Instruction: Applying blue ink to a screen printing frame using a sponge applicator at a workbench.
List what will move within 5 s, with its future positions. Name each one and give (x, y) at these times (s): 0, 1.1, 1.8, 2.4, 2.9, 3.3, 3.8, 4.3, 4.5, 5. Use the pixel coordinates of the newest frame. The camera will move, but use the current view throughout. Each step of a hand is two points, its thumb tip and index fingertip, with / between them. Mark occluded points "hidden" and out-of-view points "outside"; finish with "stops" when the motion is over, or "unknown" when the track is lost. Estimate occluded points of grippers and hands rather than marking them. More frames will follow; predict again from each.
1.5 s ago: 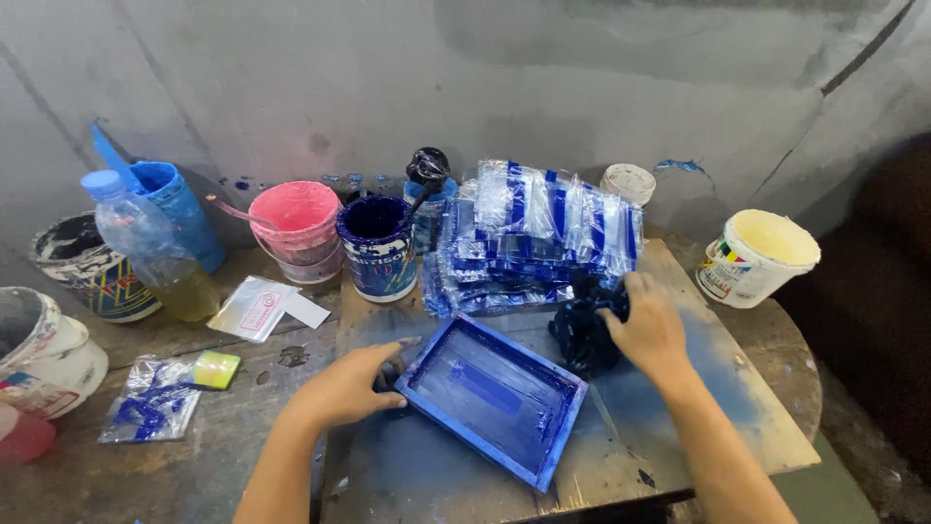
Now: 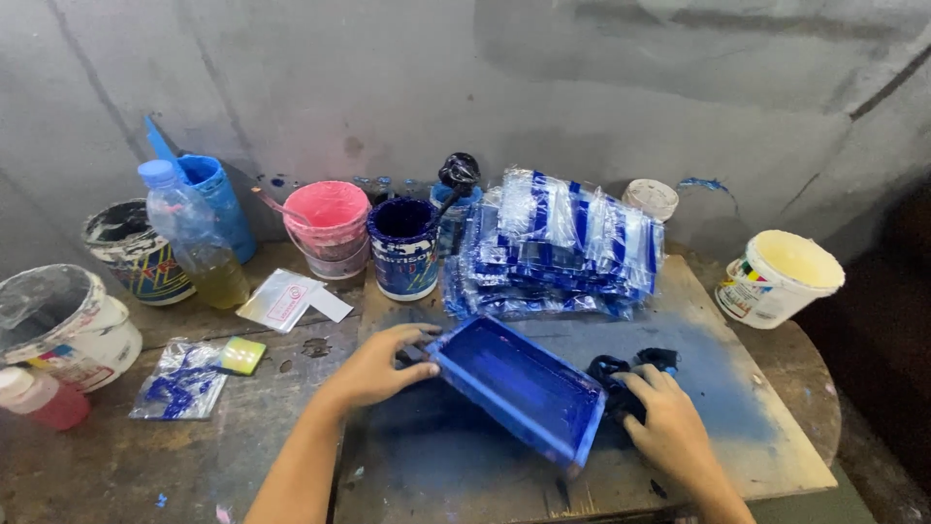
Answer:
blue screen printing frame: (516, 390) (509, 353) (505, 377) (511, 381) (510, 387) stops
dark ink-stained rag: (628, 384) (608, 391) (605, 394) (688, 358) (543, 357) (484, 344) (565, 345) (531, 352) (498, 353) (541, 382)
left hand: (437, 368)/(439, 349) (430, 328)/(418, 300) (433, 354)/(422, 346) (435, 360)/(425, 353) (438, 353)/(417, 332) (438, 353)/(419, 331) (434, 355)/(419, 353) (433, 352)/(423, 353) (425, 351)/(429, 349) (429, 353)/(439, 337)
right hand: (626, 418)/(614, 377) (597, 381)/(598, 392) (608, 414)/(600, 388) (717, 331)/(725, 325) (510, 362)/(514, 326) (459, 359)/(445, 335) (552, 357)/(523, 343) (494, 362)/(467, 343) (451, 386)/(437, 358) (518, 409)/(477, 391)

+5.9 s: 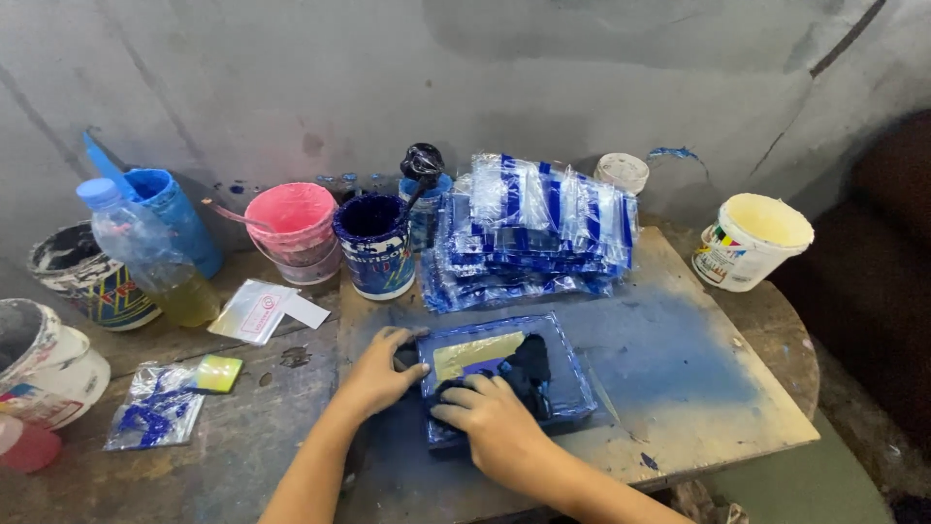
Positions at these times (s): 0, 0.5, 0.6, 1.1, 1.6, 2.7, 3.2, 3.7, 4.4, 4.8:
dark ink-stained rag: (505, 384) (602, 412) (602, 412) (522, 420) (561, 425) (508, 359) (544, 414) (575, 409) (549, 369) (614, 413)
left hand: (425, 367)/(426, 331) (426, 368)/(428, 334) (428, 369)/(428, 334) (429, 369)/(428, 334) (427, 368)/(425, 333) (428, 422)/(416, 330) (428, 427)/(417, 334) (441, 432)/(418, 337) stops
right hand: (476, 422)/(434, 410) (612, 419)/(574, 396) (596, 417)/(570, 393) (464, 446)/(435, 437) (562, 445)/(522, 423) (452, 345)/(429, 348) (541, 435)/(504, 415) (555, 424)/(515, 411) (552, 330)/(523, 324) (617, 428)/(589, 409)

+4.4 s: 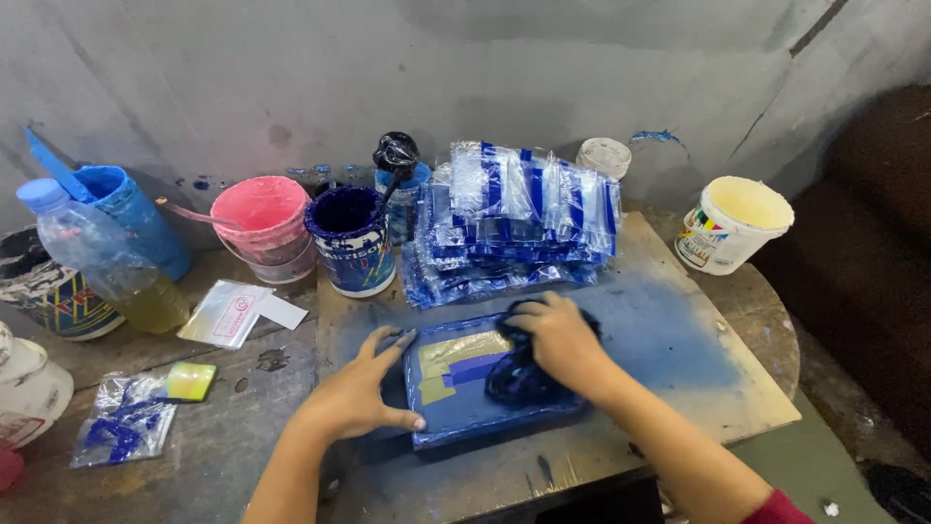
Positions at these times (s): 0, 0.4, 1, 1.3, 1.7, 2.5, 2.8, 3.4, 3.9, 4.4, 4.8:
dark ink-stained rag: (535, 361) (601, 402) (580, 334) (580, 355) (599, 402) (569, 415) (602, 413) (520, 430) (593, 417) (570, 360) (481, 369)
right hand: (537, 322)/(508, 316) (605, 417)/(576, 399) (551, 305)/(528, 306) (572, 344)/(539, 337) (574, 421)/(537, 395) (568, 438)/(523, 410) (586, 422)/(559, 394) (459, 453)/(433, 436) (583, 410)/(552, 391) (517, 319)/(509, 314) (407, 411)/(399, 375)

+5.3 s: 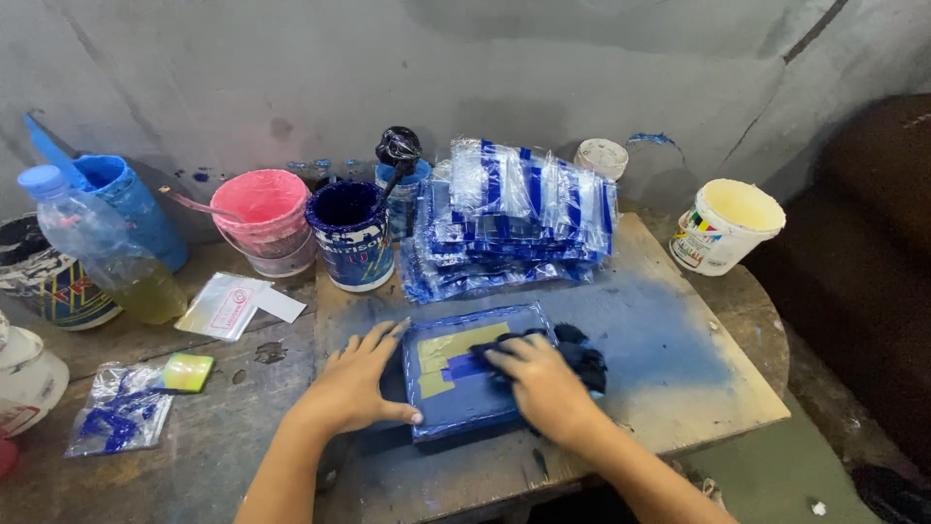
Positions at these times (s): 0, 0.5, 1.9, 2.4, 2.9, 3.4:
dark ink-stained rag: (553, 364) (534, 389) (518, 394) (510, 394) (535, 336) (647, 312)
left hand: (421, 423)/(406, 320) (423, 421)/(407, 319) (423, 423)/(403, 320) (420, 425)/(408, 321) (424, 422)/(403, 325) (401, 359)/(390, 322)
right hand: (519, 371)/(490, 350) (478, 404)/(451, 377) (536, 412)/(501, 361) (470, 412)/(435, 403) (564, 320)/(527, 316) (614, 309)/(596, 286)

